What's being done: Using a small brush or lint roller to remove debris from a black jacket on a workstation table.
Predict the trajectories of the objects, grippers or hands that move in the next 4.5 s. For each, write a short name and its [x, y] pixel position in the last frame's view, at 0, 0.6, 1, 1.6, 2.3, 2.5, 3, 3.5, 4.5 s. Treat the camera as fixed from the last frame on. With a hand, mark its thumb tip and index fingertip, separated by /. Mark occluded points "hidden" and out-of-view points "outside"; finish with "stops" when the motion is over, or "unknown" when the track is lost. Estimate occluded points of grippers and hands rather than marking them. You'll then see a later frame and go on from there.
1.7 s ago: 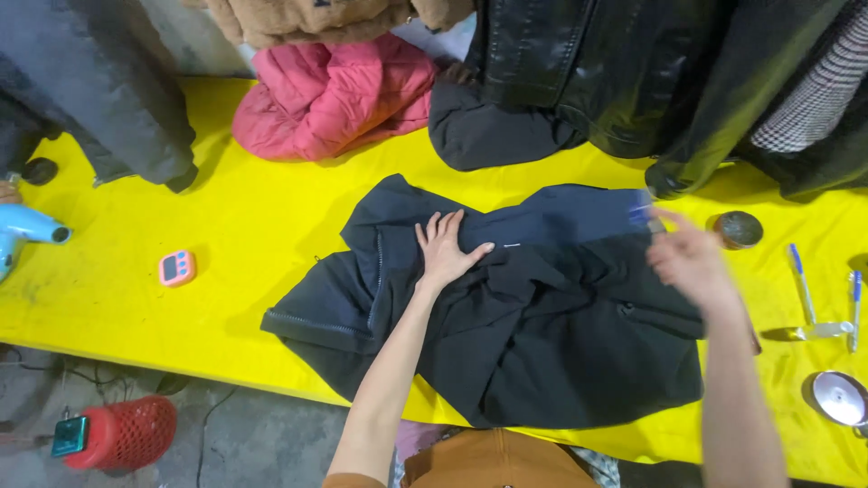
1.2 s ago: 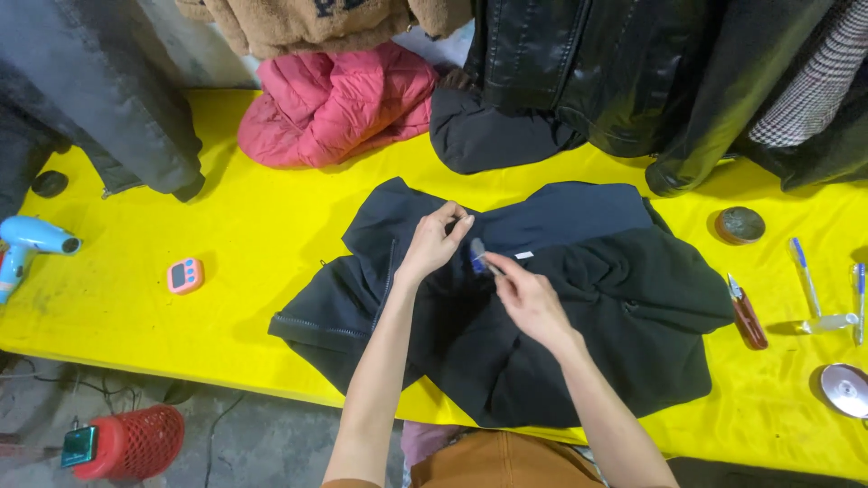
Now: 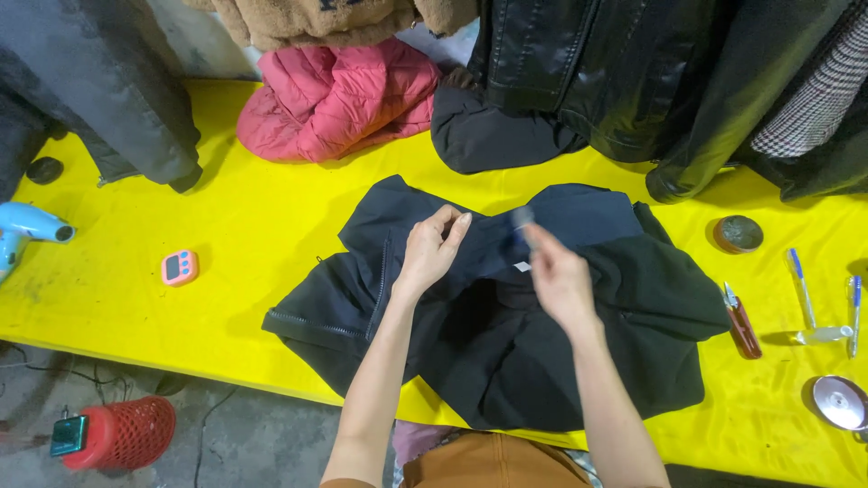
small brush with round grey head: [526, 229] [482, 264] [524, 245] [477, 269] [545, 230] [481, 247] [471, 267] [472, 272] [468, 249]
left hand: [469, 214]/[470, 226] [466, 211]/[465, 221] [467, 213]/[466, 222] [465, 213]/[463, 225] [460, 218]/[460, 230] [460, 217]/[462, 228] [449, 212]/[459, 220] [445, 211]/[452, 214] [443, 212]/[449, 215]
right hand: [537, 259]/[522, 229] [509, 290]/[486, 263] [543, 276]/[524, 247] [507, 291]/[481, 263] [554, 266]/[540, 230] [510, 281]/[493, 242] [504, 291]/[483, 256] [509, 298]/[482, 266] [500, 277]/[477, 246]

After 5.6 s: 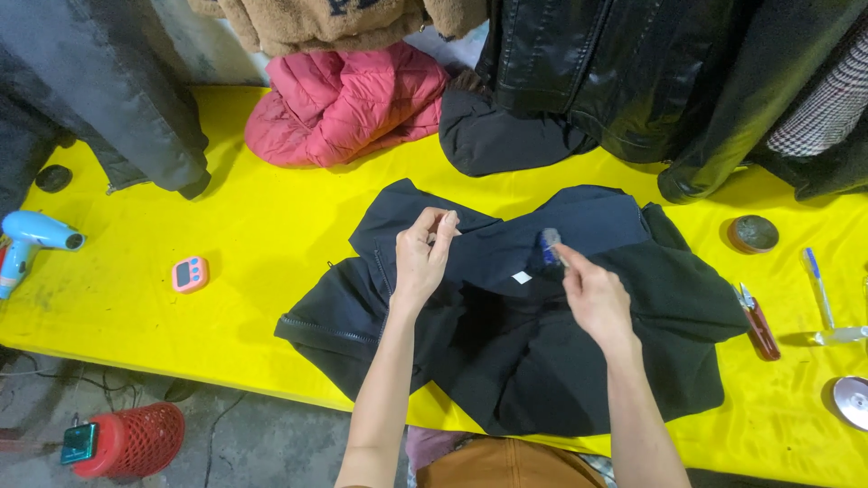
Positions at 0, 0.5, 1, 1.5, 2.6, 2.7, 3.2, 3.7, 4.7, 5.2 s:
small brush with round grey head: [553, 249] [571, 247] [791, 234] [767, 238] [761, 249] stops
small clear spray bottle: [841, 335] [841, 335] [841, 335] [841, 335] [536, 259] [485, 286] [572, 233] [497, 237] [479, 245] [553, 232]
left hand: [450, 212]/[459, 219] [454, 214]/[456, 220] [543, 289]/[530, 253] [540, 290]/[527, 254] [418, 264]/[416, 264] [416, 259]/[415, 260] [415, 245]/[414, 249] [409, 246]/[409, 244] stops
right hand: [561, 280]/[543, 251] [589, 277]/[571, 249] [778, 260]/[781, 236] [778, 256]/[802, 228] [525, 272]/[526, 240] [479, 292]/[476, 262] [555, 247]/[560, 227] [486, 255]/[485, 227] [459, 267]/[454, 237] [532, 246]/[531, 218]

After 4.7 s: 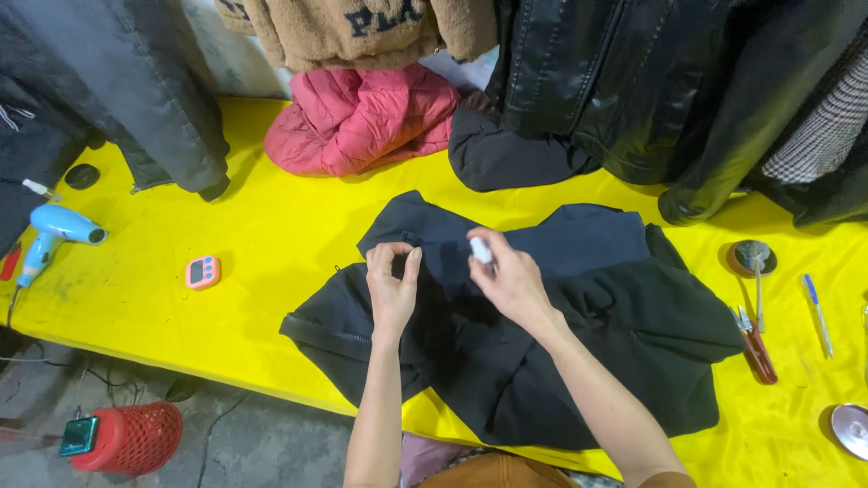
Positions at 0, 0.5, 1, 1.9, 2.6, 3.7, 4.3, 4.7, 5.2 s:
small clear spray bottle: [481, 252] [552, 242] [563, 243] [547, 254] [477, 270] [837, 343] [842, 340] [820, 334] [809, 344]
left hand: [414, 252]/[415, 250] [414, 248]/[415, 248] [410, 249]/[411, 247] [411, 250]/[412, 248] [410, 253]/[412, 251] [427, 270]/[414, 268] stops
right hand: [461, 273]/[458, 245] [532, 256]/[532, 230] [546, 257]/[546, 235] [533, 272]/[531, 249] [472, 284]/[463, 258] [830, 339]/[850, 340] [818, 344]/[867, 337] [806, 347]/[837, 334] [743, 287]/[770, 285]

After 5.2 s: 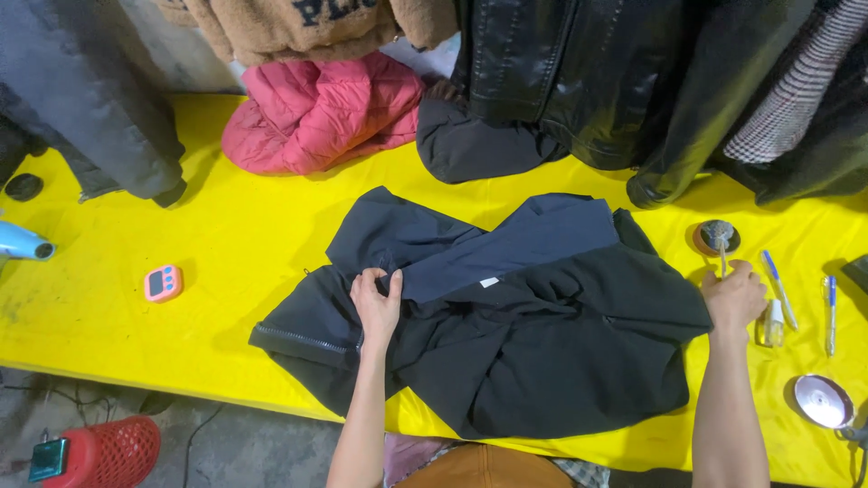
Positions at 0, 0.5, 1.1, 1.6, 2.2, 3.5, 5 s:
small brush with round grey head: [723, 249] [702, 221] [524, 267] [737, 234] [737, 240] [531, 249] [524, 257]
left hand: [397, 271]/[386, 271] [393, 268]/[387, 269] [396, 267]/[389, 275] [396, 266]/[390, 267] [398, 269]/[391, 270] [399, 262]/[391, 269] [409, 258]/[403, 262]
right hand: [710, 267]/[736, 263] [688, 263]/[698, 237] [535, 290]/[536, 247] [731, 244]/[742, 232] [736, 246]/[739, 240] [552, 277]/[539, 251] [534, 274]/[526, 263]

